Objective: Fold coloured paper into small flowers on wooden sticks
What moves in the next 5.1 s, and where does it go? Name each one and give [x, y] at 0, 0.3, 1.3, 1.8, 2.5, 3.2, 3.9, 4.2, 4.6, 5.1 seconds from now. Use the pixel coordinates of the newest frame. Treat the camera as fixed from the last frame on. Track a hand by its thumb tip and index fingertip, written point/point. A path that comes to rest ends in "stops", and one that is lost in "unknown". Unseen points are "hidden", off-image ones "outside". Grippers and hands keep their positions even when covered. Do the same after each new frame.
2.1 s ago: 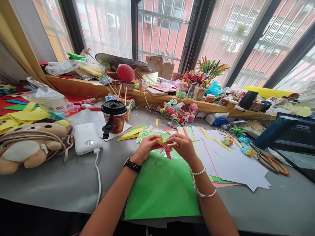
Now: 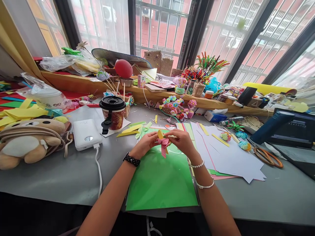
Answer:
pink, yellow and green paper flower: [163, 142] [162, 141] [166, 133] [168, 129] [166, 129] stops
thin wooden stick: [172, 137] [171, 139] [175, 127] hidden hidden hidden hidden hidden [177, 127] [177, 128]
left hand: [162, 135]/[164, 135] [162, 135]/[162, 135] [161, 133]/[160, 131] [160, 130]/[162, 131] [165, 135]/[161, 127] [166, 137]/[164, 128] [164, 137]/[164, 128] [164, 137]/[164, 127] [163, 136]/[162, 129] [164, 137]/[164, 127]
right hand: [167, 137]/[164, 137] [166, 139]/[163, 138] [173, 129]/[172, 129] [172, 131]/[170, 131] [169, 132]/[168, 132] [169, 133]/[169, 132] [169, 132]/[169, 131] [169, 131]/[169, 131] [175, 128]/[174, 128] [168, 132]/[168, 131]

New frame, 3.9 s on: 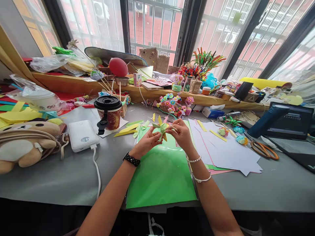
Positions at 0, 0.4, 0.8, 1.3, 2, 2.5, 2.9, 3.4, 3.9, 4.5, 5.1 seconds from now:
left hand: [162, 135]/[161, 126] [162, 135]/[162, 126] [160, 134]/[160, 127] [162, 135]/[162, 125] [159, 134]/[160, 127] [160, 136]/[162, 128] [161, 136]/[151, 115] [162, 139]/[161, 127] [161, 137]/[160, 126] [161, 136]/[158, 123] [159, 134]/[158, 124]
right hand: [166, 130]/[166, 129] [166, 128]/[166, 129] [172, 126]/[172, 126] [165, 130]/[165, 129] [169, 129]/[170, 127] [166, 134]/[165, 123] [167, 132]/[167, 123] [164, 136]/[162, 128] [165, 135]/[166, 128] [166, 132]/[168, 132] [167, 131]/[169, 132]

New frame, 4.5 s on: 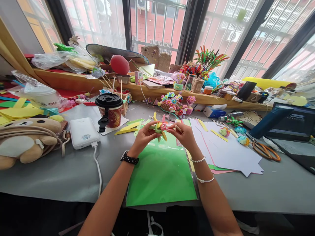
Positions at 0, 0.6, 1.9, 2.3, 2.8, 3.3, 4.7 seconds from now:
left hand: [162, 135]/[160, 122] [160, 133]/[159, 122] [160, 134]/[160, 125] [160, 135]/[162, 126] [160, 137]/[162, 127] [160, 138]/[163, 128] [161, 131]/[160, 129]
right hand: [167, 131]/[169, 131] [168, 130]/[170, 131] [166, 131]/[165, 131] [167, 132]/[166, 132] [167, 134]/[166, 134] [168, 133]/[167, 135] [164, 138]/[160, 134]

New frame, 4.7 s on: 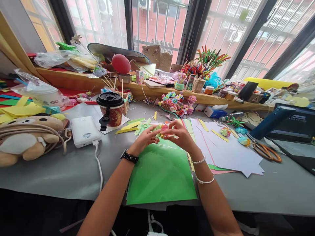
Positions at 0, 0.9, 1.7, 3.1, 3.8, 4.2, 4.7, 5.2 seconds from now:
pink, yellow and green paper flower: [162, 131] [165, 132] [164, 133] [164, 135] [164, 141] stops
left hand: [162, 131]/[161, 128] [169, 138]/[167, 127] [164, 133]/[162, 127] [162, 131]/[162, 128] [164, 136]/[163, 134] [164, 136]/[163, 134] [164, 136]/[163, 133] [165, 137]/[163, 135]
right hand: [164, 138]/[161, 134] [165, 129]/[168, 127] [165, 130]/[167, 126] [165, 131]/[169, 129] [164, 135]/[169, 133] stops

